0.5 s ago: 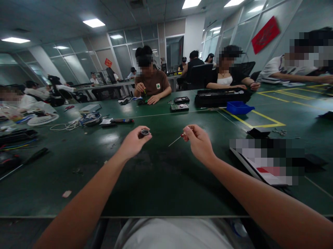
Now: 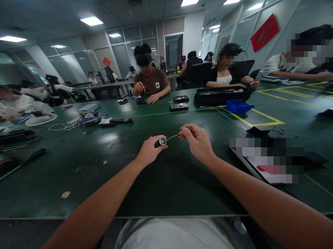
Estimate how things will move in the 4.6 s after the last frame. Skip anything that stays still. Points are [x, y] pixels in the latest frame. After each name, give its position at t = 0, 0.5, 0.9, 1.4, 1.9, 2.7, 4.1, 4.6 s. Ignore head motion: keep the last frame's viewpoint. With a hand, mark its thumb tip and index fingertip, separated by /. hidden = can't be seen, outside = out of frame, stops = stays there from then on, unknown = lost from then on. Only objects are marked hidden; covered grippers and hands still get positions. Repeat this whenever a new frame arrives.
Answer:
right hand: [182, 128]/[180, 131] [177, 132]/[179, 136] [179, 132]/[177, 137] [181, 131]/[177, 131] [187, 125]/[185, 129] [183, 130]/[181, 132] stops

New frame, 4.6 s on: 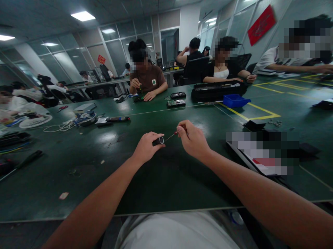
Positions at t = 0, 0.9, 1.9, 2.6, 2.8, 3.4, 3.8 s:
left hand: [164, 146]/[165, 135] [163, 147]/[165, 137] [162, 146]/[164, 135] [162, 146]/[164, 136] [162, 147]/[163, 136] [165, 143]/[163, 142] [161, 145]/[161, 143]

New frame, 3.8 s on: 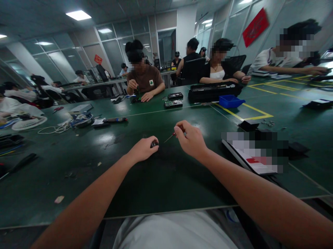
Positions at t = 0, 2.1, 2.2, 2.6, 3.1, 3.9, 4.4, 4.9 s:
black cylindrical part with silver rim: hidden hidden hidden hidden [28, 155] [154, 134] [156, 140] [155, 141]
right hand: [176, 127]/[175, 130] [171, 133]/[170, 135] [171, 133]/[170, 135] [170, 133]/[169, 135] [168, 133]/[168, 133] [180, 124]/[178, 123] [171, 131]/[170, 130] [171, 132]/[169, 134]

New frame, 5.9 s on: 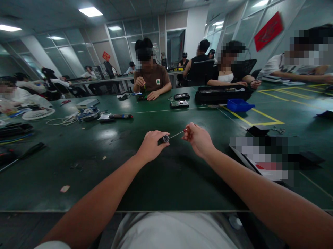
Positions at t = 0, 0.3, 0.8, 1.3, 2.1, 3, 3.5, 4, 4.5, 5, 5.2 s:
right hand: [188, 122]/[186, 128] [184, 124]/[183, 128] [180, 126]/[183, 134] [180, 128]/[179, 136] [184, 124]/[183, 129] [184, 125]/[181, 130] [180, 127]/[181, 134] [182, 129]/[178, 131] [182, 128]/[181, 128] [186, 123]/[185, 128] [185, 124]/[183, 129]

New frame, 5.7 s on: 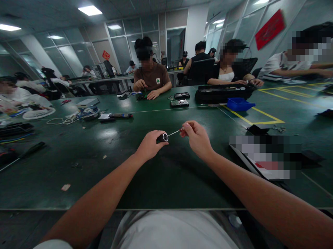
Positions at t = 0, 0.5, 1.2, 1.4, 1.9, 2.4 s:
small red-handled screwdriver: [181, 130] [180, 131] [180, 133] [180, 133] [183, 132] [189, 126]
right hand: [185, 124]/[182, 127] [184, 124]/[182, 127] [184, 128]/[179, 127] [184, 126]/[179, 129] [187, 124]/[186, 128] [196, 118]/[192, 124]

